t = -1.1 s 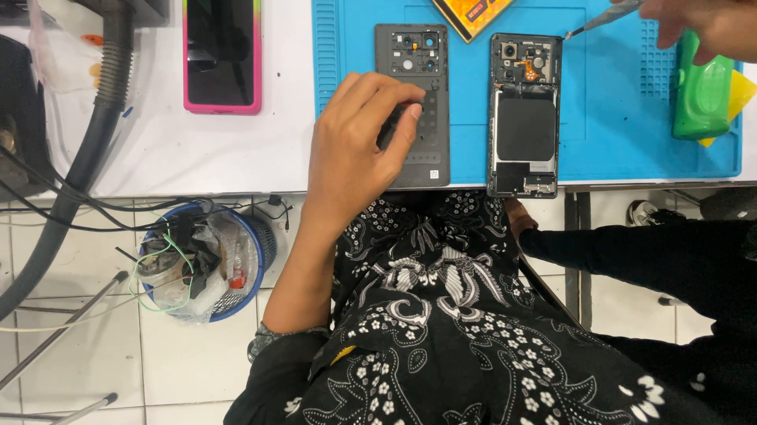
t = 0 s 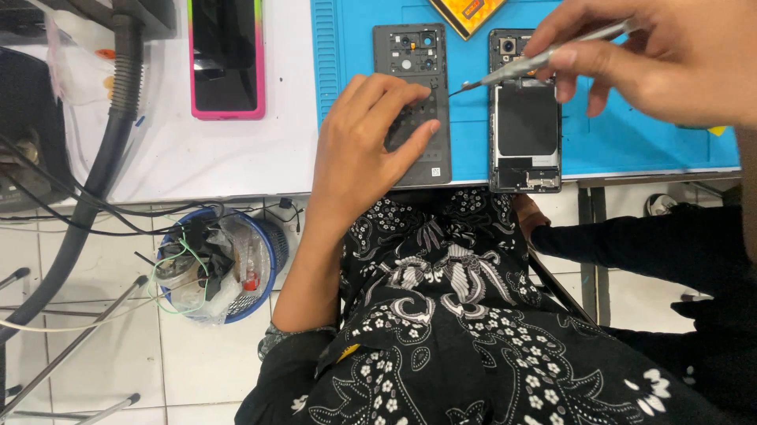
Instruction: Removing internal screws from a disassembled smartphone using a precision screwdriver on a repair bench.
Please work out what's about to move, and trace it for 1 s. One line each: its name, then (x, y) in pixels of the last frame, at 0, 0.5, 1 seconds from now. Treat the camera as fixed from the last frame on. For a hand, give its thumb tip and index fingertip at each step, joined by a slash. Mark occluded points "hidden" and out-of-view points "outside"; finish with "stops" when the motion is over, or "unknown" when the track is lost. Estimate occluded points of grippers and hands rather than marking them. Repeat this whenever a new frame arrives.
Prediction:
silver precision screwdriver: (542, 58) (544, 72) (636, 60)
right hand: (562, 53)/(537, 51) (562, 66)/(540, 64) (682, 57)/(657, 45)

